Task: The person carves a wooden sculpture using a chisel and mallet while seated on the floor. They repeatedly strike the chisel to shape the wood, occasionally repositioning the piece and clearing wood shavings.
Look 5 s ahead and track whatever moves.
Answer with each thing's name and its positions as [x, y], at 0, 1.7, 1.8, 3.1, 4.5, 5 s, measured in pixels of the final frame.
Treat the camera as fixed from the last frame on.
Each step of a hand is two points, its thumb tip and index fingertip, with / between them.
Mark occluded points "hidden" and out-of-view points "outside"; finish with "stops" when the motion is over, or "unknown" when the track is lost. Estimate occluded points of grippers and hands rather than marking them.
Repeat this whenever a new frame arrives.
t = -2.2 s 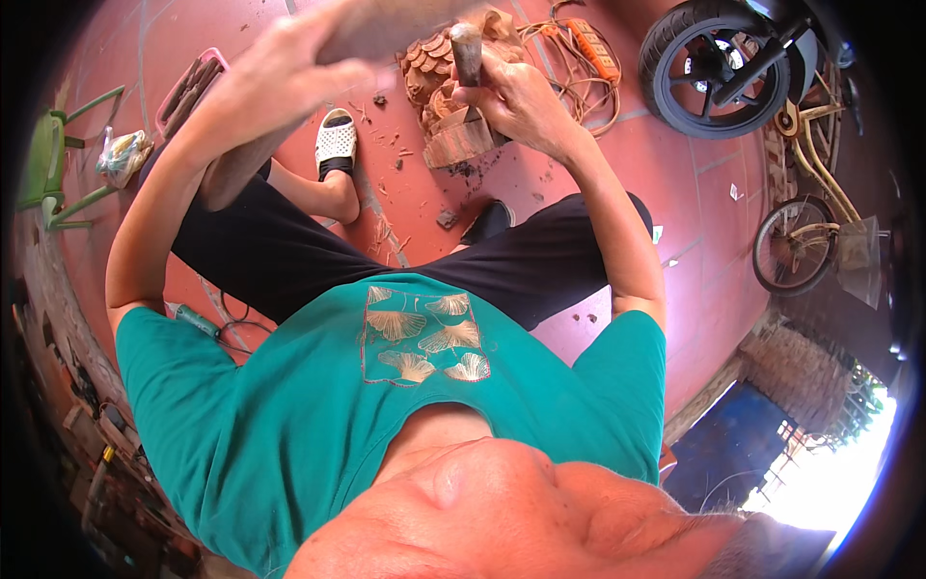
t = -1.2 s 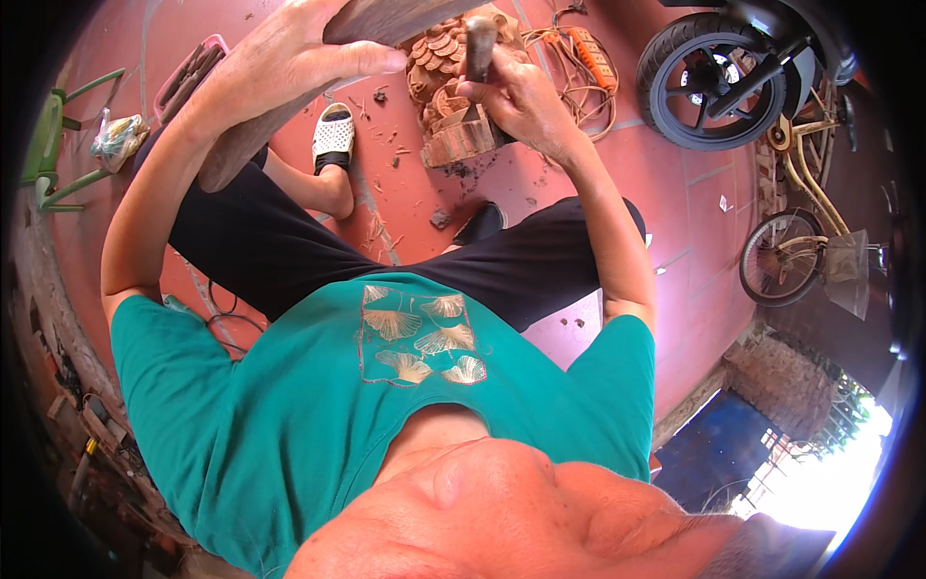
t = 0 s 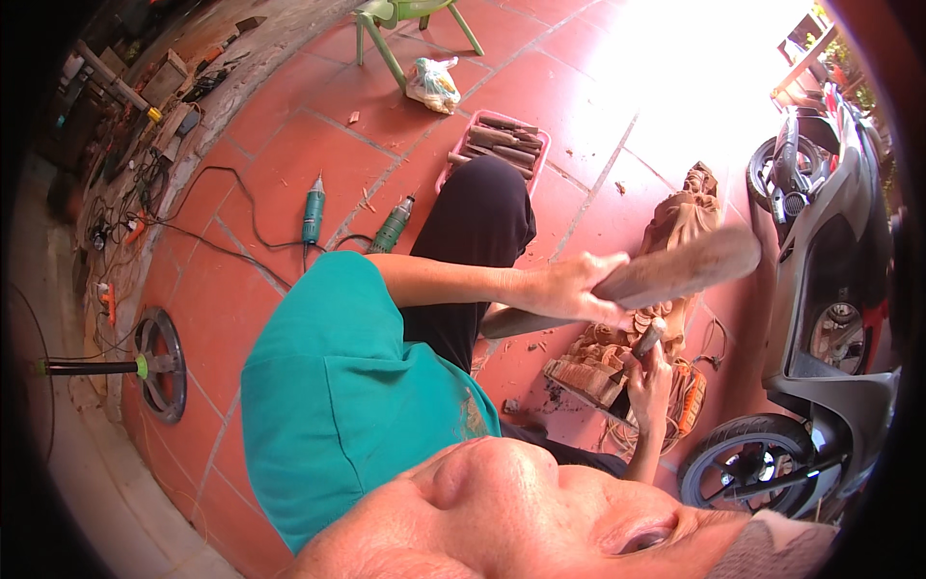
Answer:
long wooden mallet stick: [629, 285] [581, 316] [582, 316] [577, 298] [573, 298] [564, 297]
left hand: [620, 331]/[618, 293] [582, 344]/[587, 321] [583, 343]/[587, 321] [578, 325]/[584, 297] [575, 325]/[576, 301] [570, 324]/[570, 296]

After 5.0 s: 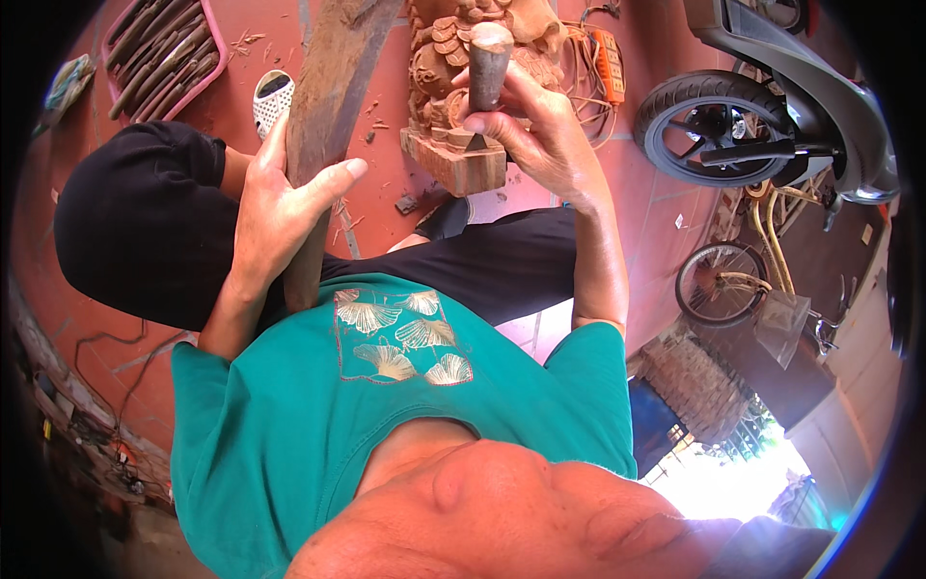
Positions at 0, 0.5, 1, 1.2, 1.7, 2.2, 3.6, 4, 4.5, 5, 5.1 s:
long wooden mallet stick: [318, 130] [321, 130] [359, 162] [324, 169] [322, 144] [287, 140] outside [647, 27] outside [616, 15] outside
carving chisel: [485, 87] [454, 93] [460, 104] [448, 91] [474, 76] [434, 92] [456, 14] [505, 34] [551, 69] [556, 80] [563, 72]
left hand: [355, 165]/[330, 108] [358, 171]/[337, 113] [369, 213]/[345, 135] [358, 223]/[337, 144] [358, 200]/[330, 125] [338, 205]/[315, 128] [601, 28]/outside [672, 59]/[649, 29] [640, 10]/[621, 2] [641, 35]/[634, 22] [648, 33]/[638, 13]
right hand: [468, 123]/[467, 78] [454, 135]/[453, 84] [456, 131]/[455, 82] [455, 130]/[450, 81] [464, 115]/[466, 65] [444, 133]/[439, 87] [424, 62]/[454, 25] [463, 69]/[494, 45] [498, 83]/[532, 60] [496, 98]/[526, 65] [508, 107]/[540, 69]

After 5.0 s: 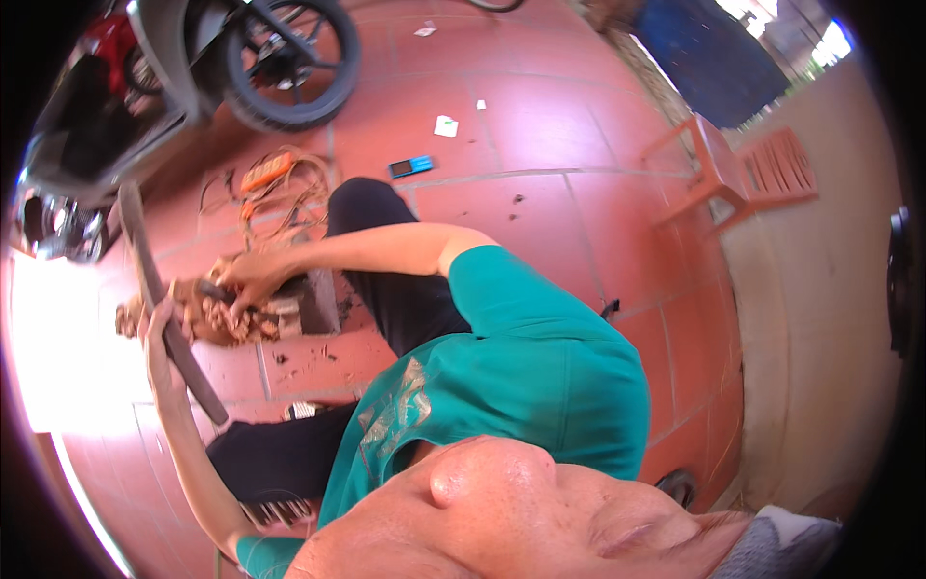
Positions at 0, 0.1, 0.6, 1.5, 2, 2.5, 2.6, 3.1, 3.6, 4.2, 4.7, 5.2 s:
long wooden mallet stick: [164, 311] [152, 317] [168, 349] [167, 315] [179, 313] [177, 313] [175, 312] [150, 318] [150, 319] [160, 310] [169, 305] [175, 307]
carving chisel: [220, 292] [212, 294] [224, 266] [223, 255] [223, 267] [223, 267] [224, 252] [221, 262] [220, 264] [224, 251] [222, 261] [224, 249]
left hand: [162, 303]/[165, 291] [160, 299]/[161, 290] [169, 317]/[165, 316] [184, 304]/[153, 282] [199, 313]/[162, 275] [202, 315]/[163, 278] [198, 313]/[158, 277] [168, 307]/[129, 281] [174, 307]/[136, 282] [182, 305]/[143, 276] [192, 306]/[152, 271] [199, 308]/[160, 271]
right hand: [234, 329]/[221, 308] [233, 325]/[221, 299] [230, 286]/[218, 276] [230, 279]/[217, 263] [227, 289]/[218, 270] [230, 288]/[222, 267] [228, 275]/[221, 255] [227, 286]/[216, 268] [227, 289]/[219, 268] [230, 273]/[221, 256] [228, 284]/[218, 269] [230, 272]/[224, 256]

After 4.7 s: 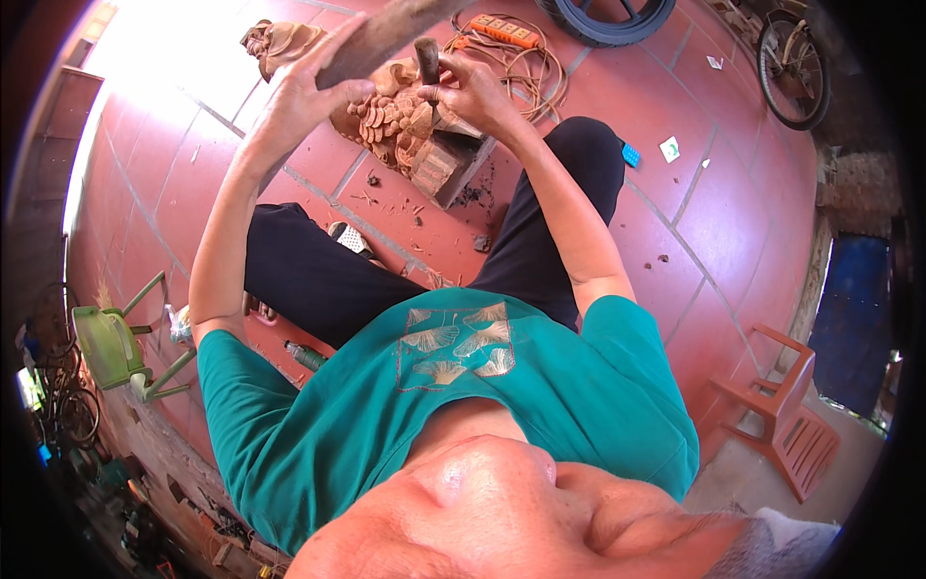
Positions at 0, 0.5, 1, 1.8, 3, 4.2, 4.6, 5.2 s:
long wooden mallet stick: [347, 61] [352, 68] [328, 58] [342, 65] [365, 51] [349, 44] [343, 54] [356, 65]
carving chisel: [430, 69] [440, 62] [429, 70] [445, 59] [424, 64] [408, 66] stops
left hand: [372, 84]/[358, 16] [378, 91]/[368, 24] [372, 74]/[350, 7] [368, 86]/[355, 21] [364, 79]/[359, 20] [350, 63]/[350, 6] [353, 69]/[350, 13] [359, 79]/[365, 22]
right hand: [415, 94]/[418, 72] [426, 86]/[433, 67] [415, 94]/[420, 70] [431, 84]/[437, 62] [414, 95]/[420, 71] [406, 96]/[419, 77] stops

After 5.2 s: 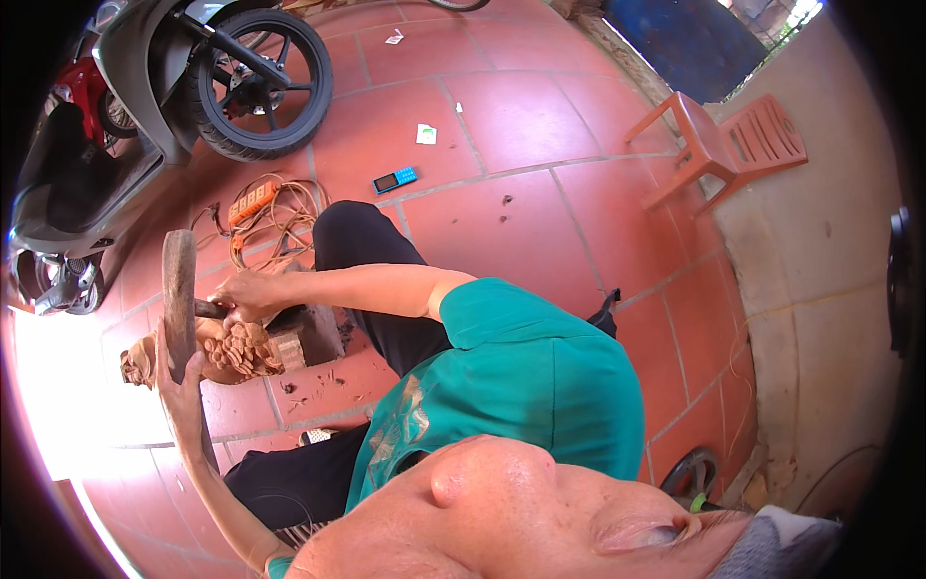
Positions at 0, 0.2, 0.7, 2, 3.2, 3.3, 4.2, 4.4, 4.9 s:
long wooden mallet stick: [182, 347] [152, 352] [170, 350] [164, 353] [176, 360] [176, 360] [181, 388] [182, 387] [178, 370]
carving chisel: [213, 310] [210, 316] [214, 322] [220, 322] [222, 285] [223, 285] [225, 276] [224, 279] [223, 285]
left hand: [192, 354]/[160, 318] [167, 354]/[133, 329] [182, 354]/[147, 323] [179, 359]/[146, 333] [198, 357]/[151, 333] [198, 357]/[152, 334] [163, 351]/[168, 345] [172, 354]/[173, 345] [193, 347]/[181, 339]
right hand: [229, 328]/[224, 309] [229, 335]/[221, 315] [233, 339]/[218, 320] [239, 336]/[221, 323] [232, 311]/[226, 295] [232, 310]/[226, 295] [228, 298]/[224, 283] [228, 301]/[224, 285] [232, 306]/[231, 291]

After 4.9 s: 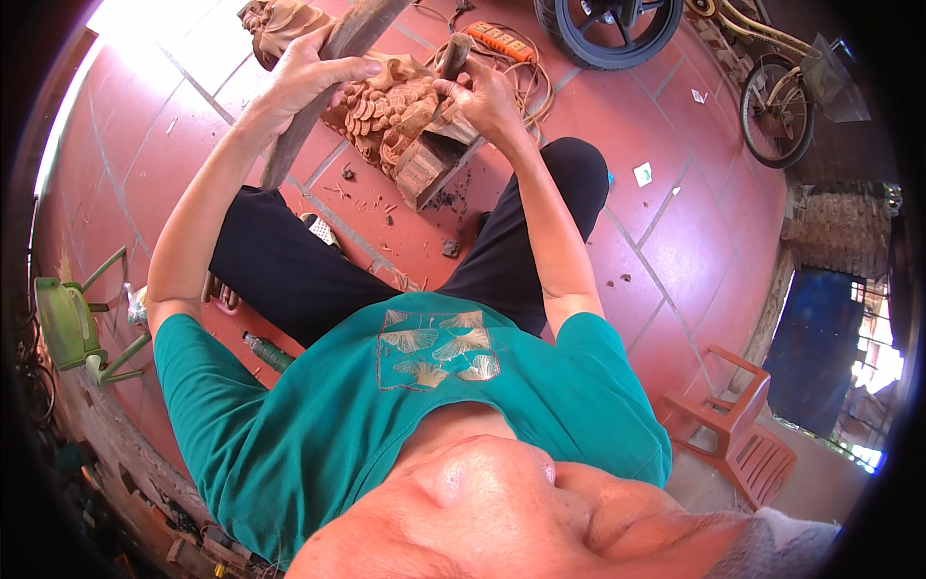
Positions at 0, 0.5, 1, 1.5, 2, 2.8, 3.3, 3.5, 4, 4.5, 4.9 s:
long wooden mallet stick: [333, 61] [361, 58] [358, 60] [352, 52] [366, 63] [356, 59] [357, 58] [357, 58] [357, 60] [357, 63] [351, 56]
left hand: [379, 66]/[368, 45] [381, 88]/[369, 43] [373, 90]/[361, 42] [382, 82]/[360, 35] [383, 91]/[368, 41] [378, 86]/[369, 39] [377, 89]/[367, 43] [379, 91]/[367, 45] [380, 92]/[366, 49] [379, 96]/[362, 50] [376, 80]/[360, 29]

